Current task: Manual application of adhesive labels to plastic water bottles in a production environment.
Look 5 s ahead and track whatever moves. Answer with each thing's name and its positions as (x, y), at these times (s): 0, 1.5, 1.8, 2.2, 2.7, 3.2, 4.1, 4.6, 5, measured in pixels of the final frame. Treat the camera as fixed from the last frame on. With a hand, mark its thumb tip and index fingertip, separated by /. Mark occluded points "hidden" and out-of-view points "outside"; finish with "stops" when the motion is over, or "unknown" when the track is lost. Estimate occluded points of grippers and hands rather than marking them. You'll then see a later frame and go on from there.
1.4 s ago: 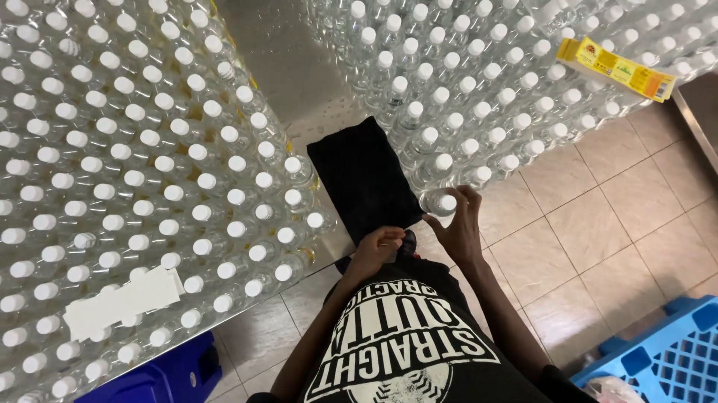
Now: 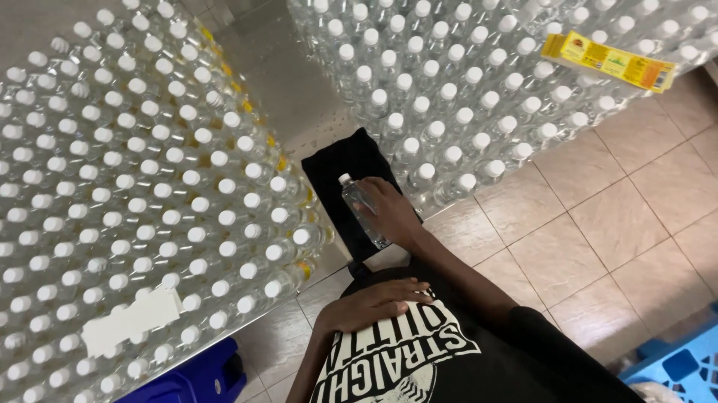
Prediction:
yellow adhesive label: (609, 62) (418, 190) (406, 195) (402, 212) (373, 213) (406, 216) (349, 242) (346, 220) (407, 198)
white label backing strip: hidden (412, 191) (401, 194) (400, 210) (366, 208) (405, 226) (359, 240) (204, 280) (136, 306)
left hand: (407, 307)/(430, 299) (394, 185)/(388, 170) (401, 201)/(394, 188) (398, 214)/(389, 200) (337, 203)/(317, 189) (398, 211)/(379, 187) (332, 245)/(343, 227) (128, 317)/(137, 305) (75, 345)/(69, 340)
right hand: (358, 205)/(359, 181) (437, 190)/(436, 172) (407, 207)/(417, 182) (406, 209)/(406, 203) (422, 232)/(421, 229) (419, 210)/(419, 202) (345, 254)/(342, 245) (384, 222)/(379, 213) (415, 214)/(411, 206)

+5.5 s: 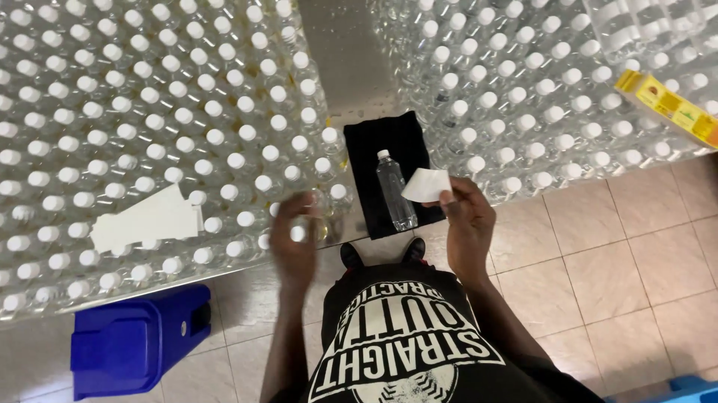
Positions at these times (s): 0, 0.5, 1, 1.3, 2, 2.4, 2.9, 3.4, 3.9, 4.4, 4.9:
clear water bottle with white cap: (396, 191) (396, 191) (396, 191) (396, 191) (396, 191) (396, 191) (396, 191) (395, 186) (397, 190) (400, 184) (446, 213)
yellow adhesive label: (426, 186) (427, 182) (405, 201) (403, 206) (400, 209) (400, 208) (399, 210) (401, 205) (433, 209) (430, 214) (398, 204)
left hand: (308, 213)/(304, 203) (406, 204)/(395, 187) (392, 202)/(386, 200) (394, 211)/(384, 213) (394, 207)/(384, 212) (392, 209)/(383, 214) (392, 211)/(384, 215) (396, 212)/(386, 213) (410, 175)/(390, 163) (424, 176)/(407, 167) (472, 232)/(445, 184)
right hand: (446, 192)/(442, 180) (413, 209)/(409, 185) (431, 208)/(425, 207) (421, 197)/(424, 199) (417, 205)/(421, 202) (416, 205)/(421, 202) (411, 207)/(416, 205) (409, 197)/(412, 197) (422, 225)/(435, 189) (409, 219)/(435, 177) (424, 246)/(444, 205)

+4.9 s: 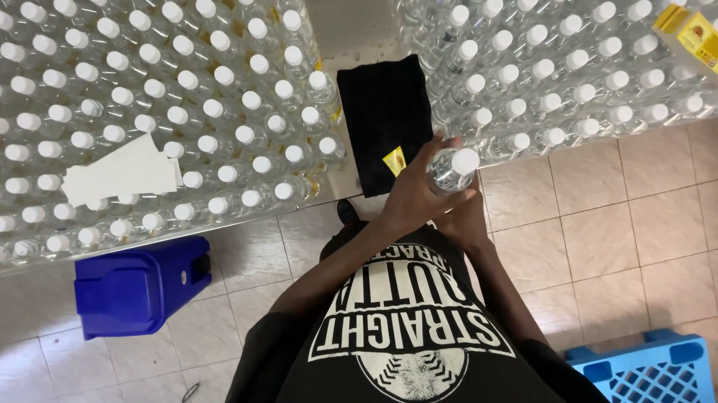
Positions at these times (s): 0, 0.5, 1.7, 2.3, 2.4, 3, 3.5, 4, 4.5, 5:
clear water bottle with white cap: (448, 172) (486, 169) (356, 192) (325, 186) stops
yellow adhesive label: (396, 162) (435, 140) (340, 190) hidden hidden hidden hidden hidden hidden hidden
clear water bottle with white cap: (501, 146) (501, 146) (501, 146) (501, 146) (501, 146) (501, 146) (501, 146) (501, 146) (501, 146) (478, 150)
left hand: (474, 194)/(449, 140) (440, 182)/(432, 150) (365, 227)/(360, 213) (342, 204)/(345, 195) (341, 206)/(344, 194) (338, 212)/(336, 199) (397, 182)/(396, 173) (433, 163)/(432, 156) (424, 178)/(425, 171) (414, 192)/(415, 178)
right hand: (422, 207)/(446, 164) (440, 177)/(473, 144) (351, 206)/(358, 176) (355, 198)/(359, 180) (369, 198)/(373, 179) (395, 197)/(391, 188) (437, 198)/(431, 190) (488, 208)/(480, 197) (482, 189)/(472, 178) (451, 153)/(470, 119)

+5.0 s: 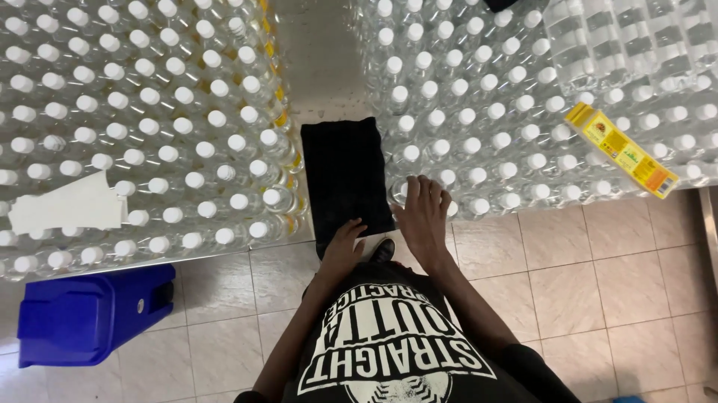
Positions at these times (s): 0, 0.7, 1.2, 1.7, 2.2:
clear water bottle with white cap: (417, 206) (355, 197) (348, 194) (351, 196) (355, 194)
left hand: (363, 239)/(366, 225) (323, 252)/(332, 243) (316, 244)/(326, 236) (334, 212)/(334, 198) (355, 202)/(354, 188)
right hand: (393, 206)/(409, 178) (335, 176)/(358, 160) (327, 170)/(347, 157) (529, 151)/(538, 135) (606, 157)/(607, 146)

